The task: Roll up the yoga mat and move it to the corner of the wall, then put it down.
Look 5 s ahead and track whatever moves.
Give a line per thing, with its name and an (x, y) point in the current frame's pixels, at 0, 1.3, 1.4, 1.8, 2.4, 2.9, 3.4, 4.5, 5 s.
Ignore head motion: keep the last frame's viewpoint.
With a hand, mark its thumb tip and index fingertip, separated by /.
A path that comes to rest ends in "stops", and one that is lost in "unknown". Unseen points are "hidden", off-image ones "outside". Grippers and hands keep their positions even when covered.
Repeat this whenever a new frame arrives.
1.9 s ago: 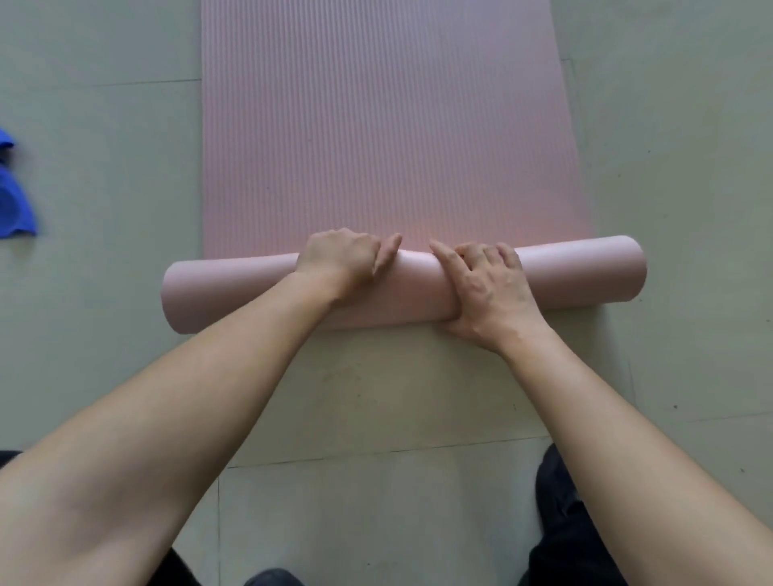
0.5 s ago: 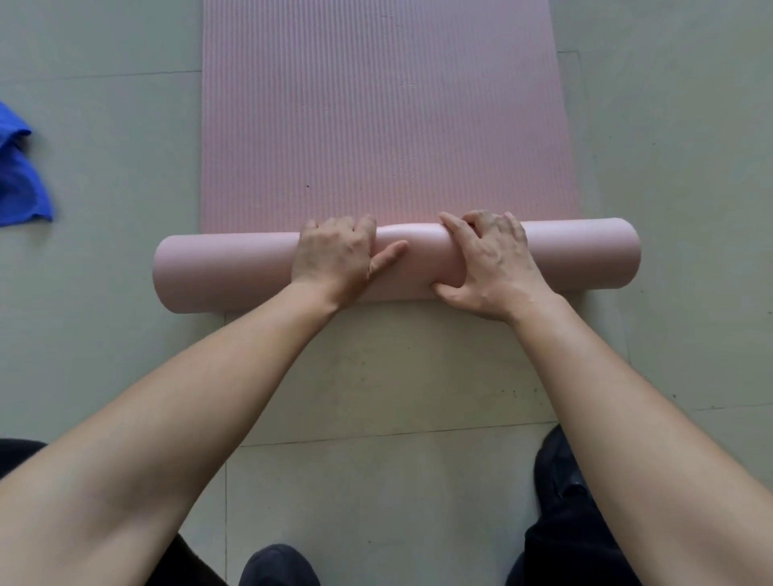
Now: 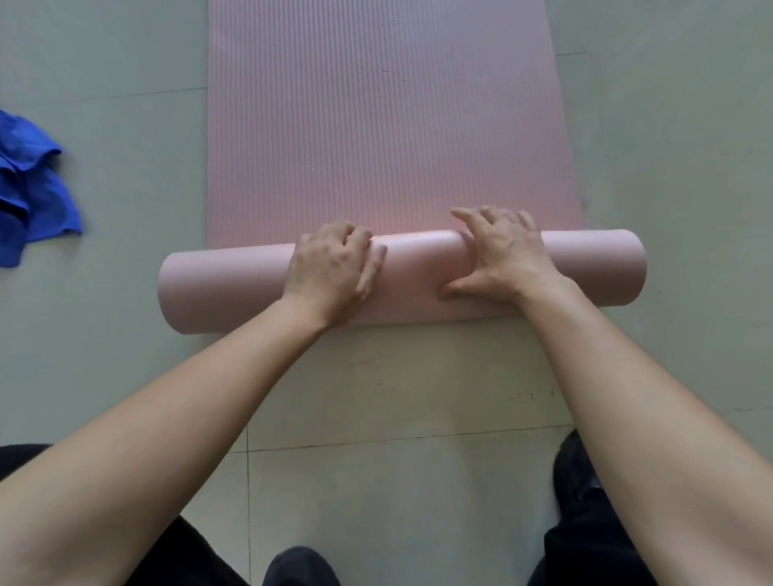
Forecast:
pink yoga mat: (399, 211) (392, 209) (390, 219) (382, 195) (387, 198) (385, 220) (382, 214) (376, 227) (373, 199)
left hand: (382, 253)/(360, 245) (396, 207)/(352, 218) (384, 216)/(354, 231) (380, 207)/(343, 202) (372, 213)/(344, 199) (380, 195)/(347, 211) (387, 213)/(348, 211) (369, 191)/(335, 210) (374, 201)/(341, 190)
right hand: (439, 292)/(456, 208) (434, 292)/(437, 200) (434, 297)/(432, 210) (413, 214)/(423, 185) (417, 217)/(447, 158) (426, 299)/(416, 204) (417, 261)/(429, 179) (430, 302)/(434, 196) (433, 177)/(452, 148)

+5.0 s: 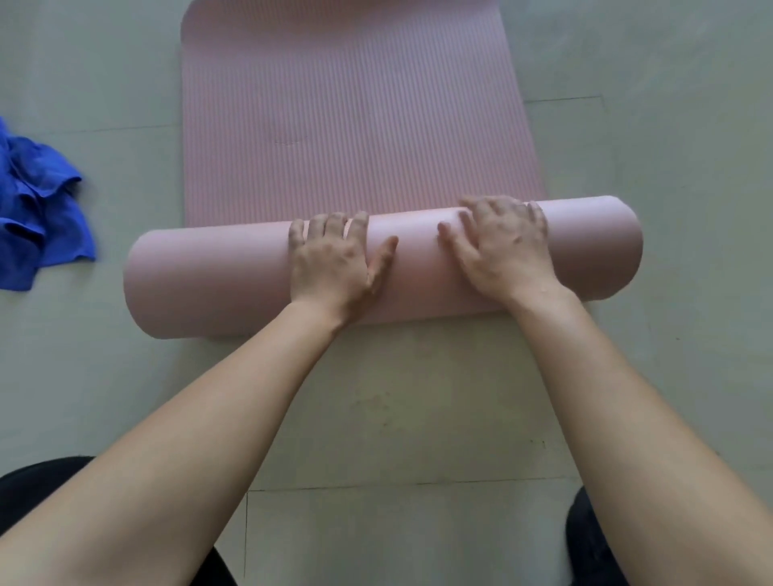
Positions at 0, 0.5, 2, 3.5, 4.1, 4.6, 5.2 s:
pink yoga mat: (386, 239) (381, 282) (391, 267) (348, 304) outside hidden hidden
left hand: (388, 242)/(354, 228) (366, 240)/(345, 255) (380, 189)/(345, 217) (421, 211)/(386, 199) unknown
right hand: (448, 221)/(468, 192) (420, 319)/(435, 236) (541, 199)/(546, 257) (496, 179)/(513, 235) unknown

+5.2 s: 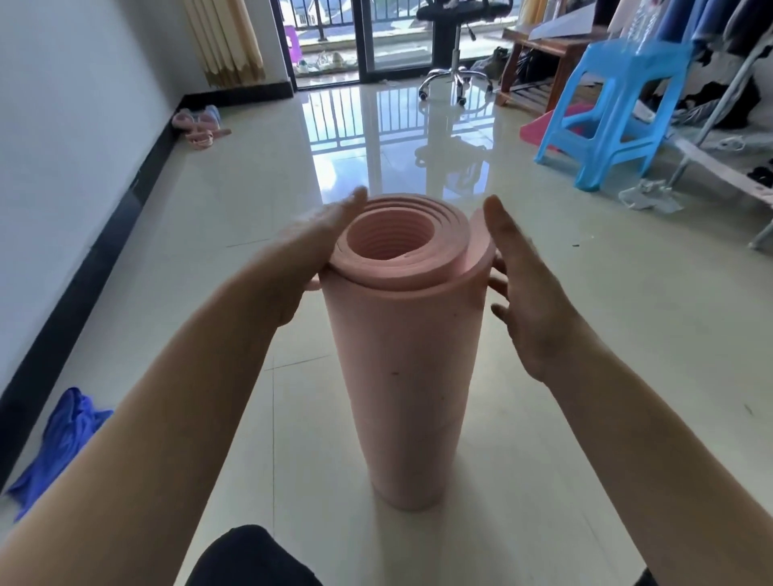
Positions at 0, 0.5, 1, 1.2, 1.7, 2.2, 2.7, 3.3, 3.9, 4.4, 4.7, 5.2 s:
pink yoga mat: (407, 344) (395, 333) (394, 329) (394, 350) (361, 307) outside outside outside outside outside outside outside
left hand: (378, 200)/(372, 209) (350, 216)/(347, 212) (365, 244)/(309, 227) (356, 287)/(317, 263) unknown
right hand: (481, 203)/(476, 213) (457, 213)/(445, 215) (431, 243)/(424, 241) (437, 273)/(435, 256) unknown

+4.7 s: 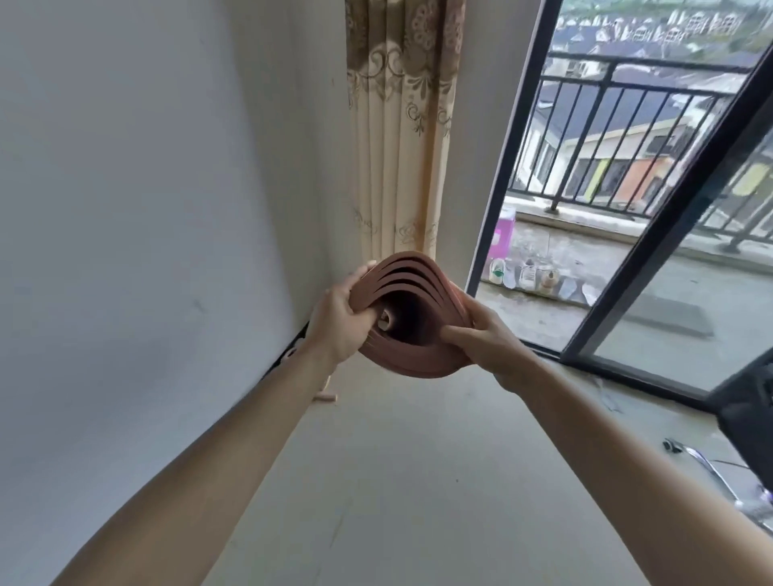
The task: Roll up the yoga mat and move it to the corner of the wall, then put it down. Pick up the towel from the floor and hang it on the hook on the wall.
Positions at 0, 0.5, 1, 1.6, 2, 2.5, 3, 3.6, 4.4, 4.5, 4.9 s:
pink yoga mat: (409, 314) (390, 253) (348, 255) (339, 281) (327, 275) (330, 279) (330, 279) hidden hidden hidden hidden
left hand: (380, 306)/(377, 263) (390, 219)/(382, 203) (342, 218)/(338, 215) (325, 241)/(322, 243) (319, 252)/(316, 245) (310, 215)/(297, 209) (267, 139)/(244, 124) (284, 204)/(240, 180) unknown
right hand: (442, 338)/(426, 284) (423, 219)/(416, 192) (365, 208)/(356, 199) (349, 240)/(338, 230) (337, 243)/(334, 237) (328, 208)/(327, 198) (283, 134)/(275, 115) (242, 180)/(206, 135) unknown

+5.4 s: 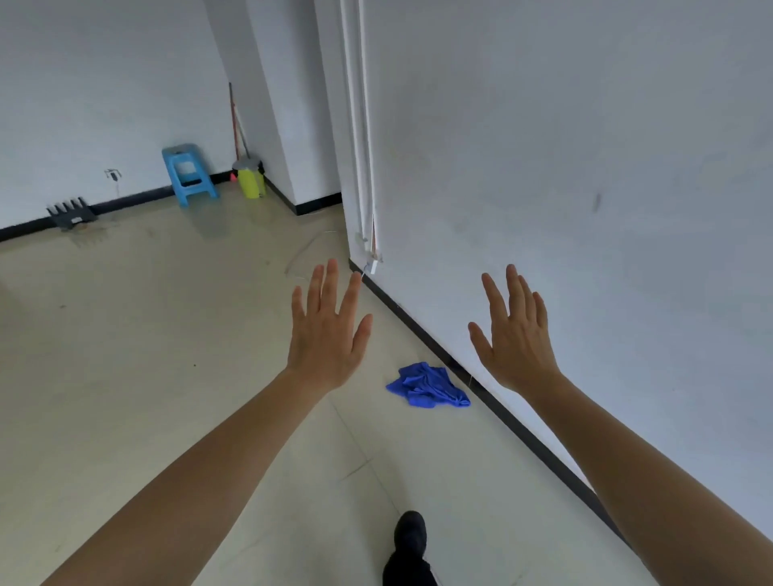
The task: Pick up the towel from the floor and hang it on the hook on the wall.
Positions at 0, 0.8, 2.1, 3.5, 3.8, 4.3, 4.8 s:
blue towel: (426, 385) (426, 385) (424, 380) (510, 252) (571, 336) outside hidden
left hand: (365, 314)/(351, 275) (404, 205)/(404, 193) (402, 372)/(402, 373) (524, 213)/(524, 218) (636, 232)/(637, 240) outside unknown
right hand: (475, 326)/(491, 278) (465, 238)/(478, 224) (438, 398)/(436, 400) (530, 221)/(526, 219) (612, 369)/(614, 373) outside unknown

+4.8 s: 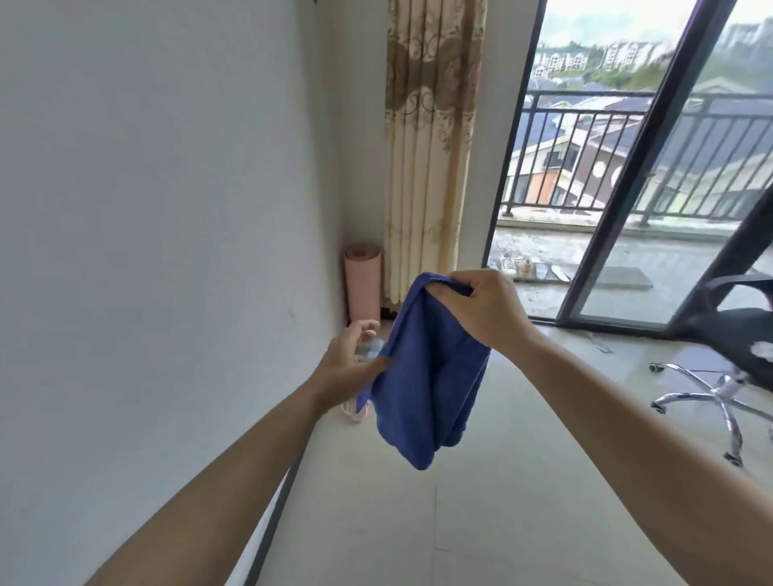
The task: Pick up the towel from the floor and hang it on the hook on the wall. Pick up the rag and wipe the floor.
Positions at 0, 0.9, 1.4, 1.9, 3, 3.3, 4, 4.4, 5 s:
blue towel: (429, 366) (451, 210) (400, 153) (363, 92) (329, 83) (332, 81) hidden hidden hidden
left hand: (391, 357)/(384, 331) (425, 171)/(428, 167) (378, 112)/(378, 112) (333, 57)/(338, 53) (312, 70)/(310, 52) (314, 76)/(304, 62) (374, 138)/(366, 123) (513, 158)/(532, 141) (765, 295)/outside
right hand: (434, 282)/(447, 309) (469, 163)/(465, 167) (407, 105)/(403, 101) (365, 55)/(355, 49) (331, 61)/(322, 53) (333, 73)/(332, 56) (338, 134)/(323, 113) (436, 166)/(418, 142) (624, 306)/(626, 293)

